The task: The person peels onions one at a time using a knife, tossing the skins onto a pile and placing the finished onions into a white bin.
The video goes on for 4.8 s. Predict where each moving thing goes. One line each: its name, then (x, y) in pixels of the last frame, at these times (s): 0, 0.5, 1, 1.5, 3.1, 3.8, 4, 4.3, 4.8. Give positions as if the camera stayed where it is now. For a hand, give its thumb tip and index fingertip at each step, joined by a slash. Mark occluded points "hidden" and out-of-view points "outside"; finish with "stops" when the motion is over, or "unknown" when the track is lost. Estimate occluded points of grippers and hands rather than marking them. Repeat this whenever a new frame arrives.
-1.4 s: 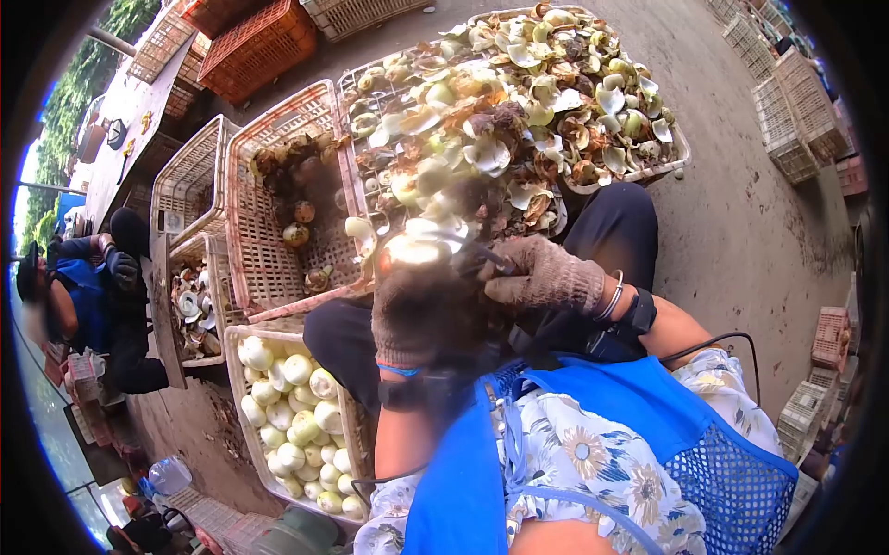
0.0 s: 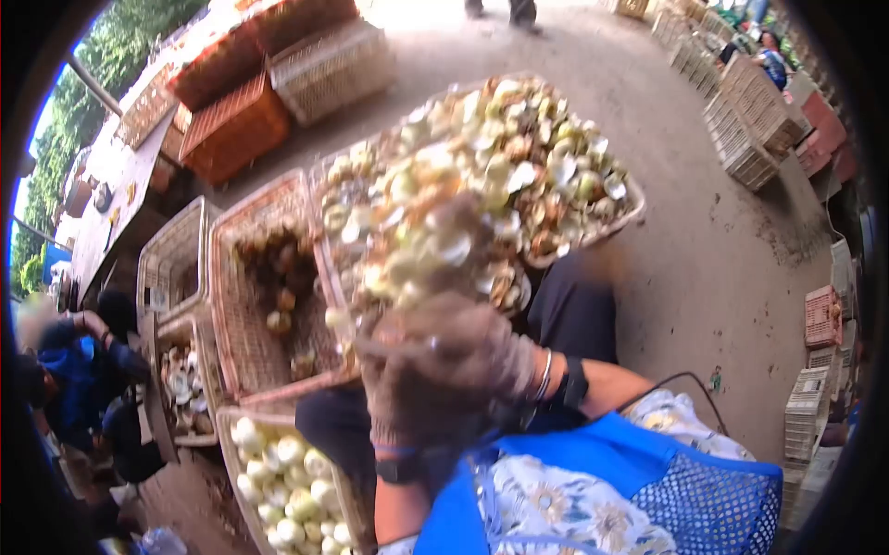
curved peeling knife: (406, 350) (416, 331) (424, 318) (413, 357) (420, 269) (422, 224) (438, 224) (422, 249) (422, 322)
partly peeled onion: hidden (400, 348) (373, 349) (386, 346) (398, 255) (394, 259) (401, 280) (394, 303) (376, 322)
left hand: (401, 354)/(401, 320) (436, 377)/(432, 342) (368, 388)/(379, 334) (409, 377)/(397, 328) (426, 283)/(423, 251) (407, 270)/(398, 251) (404, 300)/(387, 279) (433, 330)/(391, 279) (369, 345)/(372, 302)
right hand: (422, 357)/(405, 331) (430, 320)/(432, 317) (456, 326)/(459, 317) (444, 345)/(436, 333) (447, 256)/(432, 244) (441, 276)/(421, 247) (442, 293)/(424, 263) (427, 291)/(422, 280) (441, 347)/(441, 327)

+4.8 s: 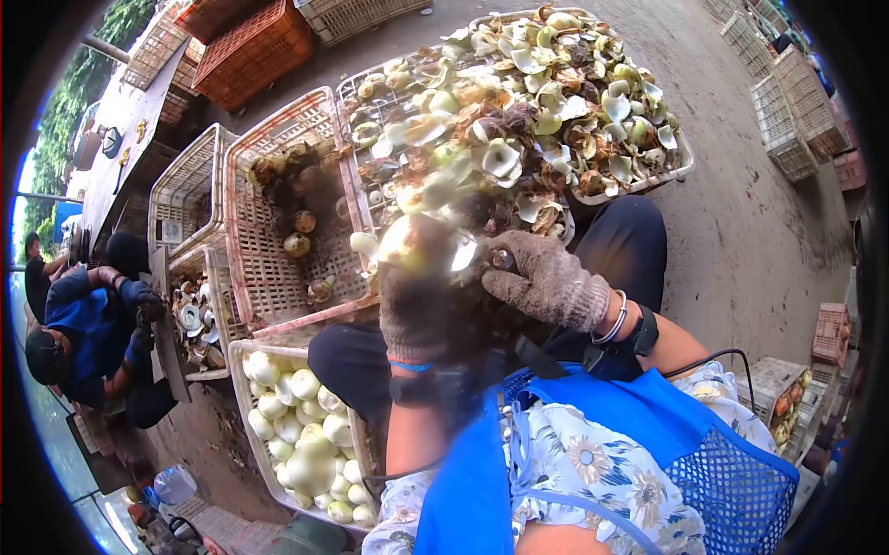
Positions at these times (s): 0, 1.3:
left hand: (406, 272)/(410, 222) (441, 270)/(435, 238)
right hand: (489, 280)/(489, 256) (463, 296)/(461, 286)

